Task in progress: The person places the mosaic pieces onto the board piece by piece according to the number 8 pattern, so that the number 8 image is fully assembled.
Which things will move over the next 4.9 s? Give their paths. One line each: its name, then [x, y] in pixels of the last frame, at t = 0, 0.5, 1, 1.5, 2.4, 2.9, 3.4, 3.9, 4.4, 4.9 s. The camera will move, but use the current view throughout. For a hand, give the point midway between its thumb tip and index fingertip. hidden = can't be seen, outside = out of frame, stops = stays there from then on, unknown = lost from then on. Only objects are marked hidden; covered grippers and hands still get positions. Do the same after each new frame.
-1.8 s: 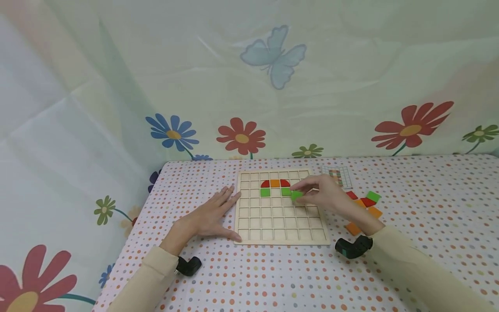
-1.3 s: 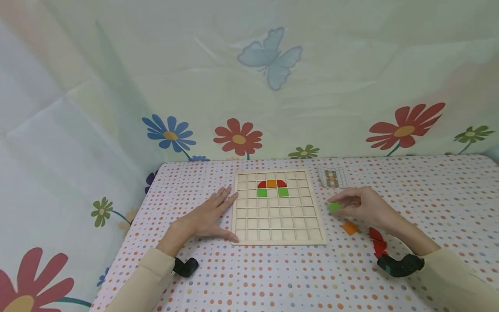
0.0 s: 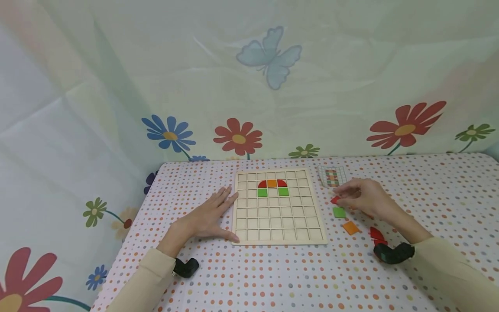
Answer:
red quarter-circle tile: [336, 200] [335, 200] [335, 199] [332, 198] [263, 198] stops
right hand: [346, 198] [344, 202] [345, 202] [340, 200] [272, 200] [269, 202] [270, 203] [271, 204] [269, 199] [272, 199]

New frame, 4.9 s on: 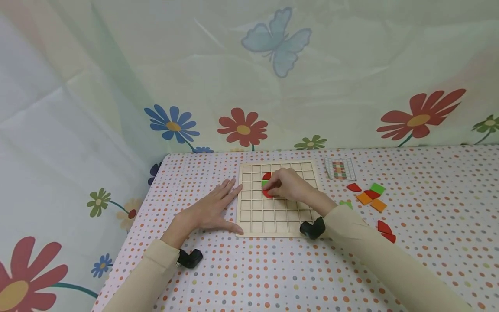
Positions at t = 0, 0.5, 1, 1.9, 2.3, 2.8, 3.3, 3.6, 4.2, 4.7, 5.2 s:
orange square tile: [364, 198] [364, 198] [364, 198] [362, 200] [361, 199] [345, 196] [288, 190] [279, 190] [278, 193] stops
right hand: [277, 193] [277, 194] [316, 202] [369, 202] [369, 201] [351, 196] [296, 190] [288, 191] [286, 194] [284, 195] [289, 198]

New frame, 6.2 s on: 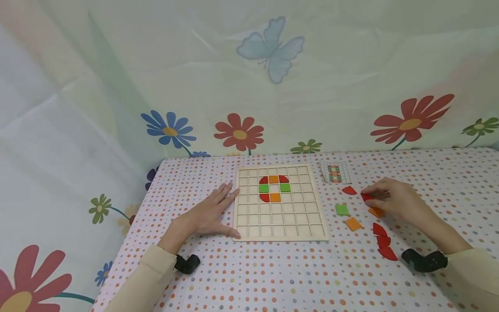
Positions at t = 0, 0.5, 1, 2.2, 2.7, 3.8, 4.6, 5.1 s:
red quarter-circle tile: [366, 197] [365, 197] [366, 196] [286, 196] stops
right hand: [377, 198] [376, 199] [374, 197] [295, 195] [294, 194] [321, 208] [360, 226] [363, 227]

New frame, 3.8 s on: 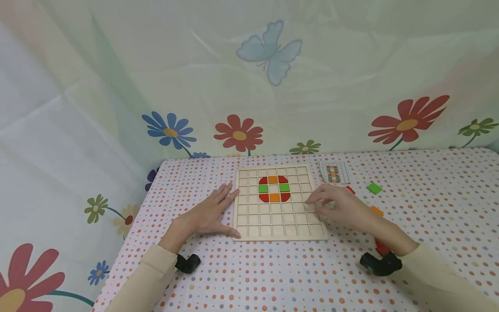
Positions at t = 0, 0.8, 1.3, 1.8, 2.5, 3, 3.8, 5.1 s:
orange square tile: hidden [351, 224] [352, 224] [343, 217] [278, 206] stops
right hand: [320, 208] [358, 226] [361, 226] [350, 218] [289, 207] [284, 207] [284, 208] [385, 230]

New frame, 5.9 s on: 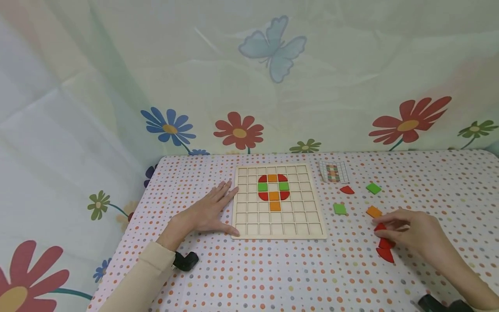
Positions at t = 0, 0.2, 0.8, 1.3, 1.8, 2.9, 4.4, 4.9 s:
red quarter-circle tile: [380, 228] [371, 226] [315, 205] [287, 201] [285, 206] stops
red quarter-circle tile: [385, 244] [385, 244] [385, 244] [385, 244] [385, 244] [385, 244] [385, 244] [375, 237]
right hand: [388, 228] [380, 224] [323, 206] [296, 202] [293, 205] [300, 205] [394, 243] [384, 239]

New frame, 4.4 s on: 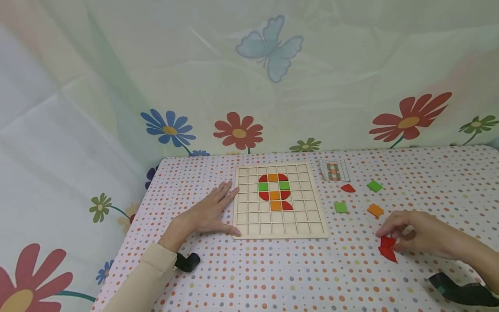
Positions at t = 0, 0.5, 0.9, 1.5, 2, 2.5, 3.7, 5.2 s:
red quarter-circle tile: [387, 242] [377, 235] [375, 236] [329, 211] [283, 204] [265, 205] stops
right hand: [396, 241] [386, 237] [383, 238] [334, 217] [292, 206] [275, 203] [272, 207] [382, 221]

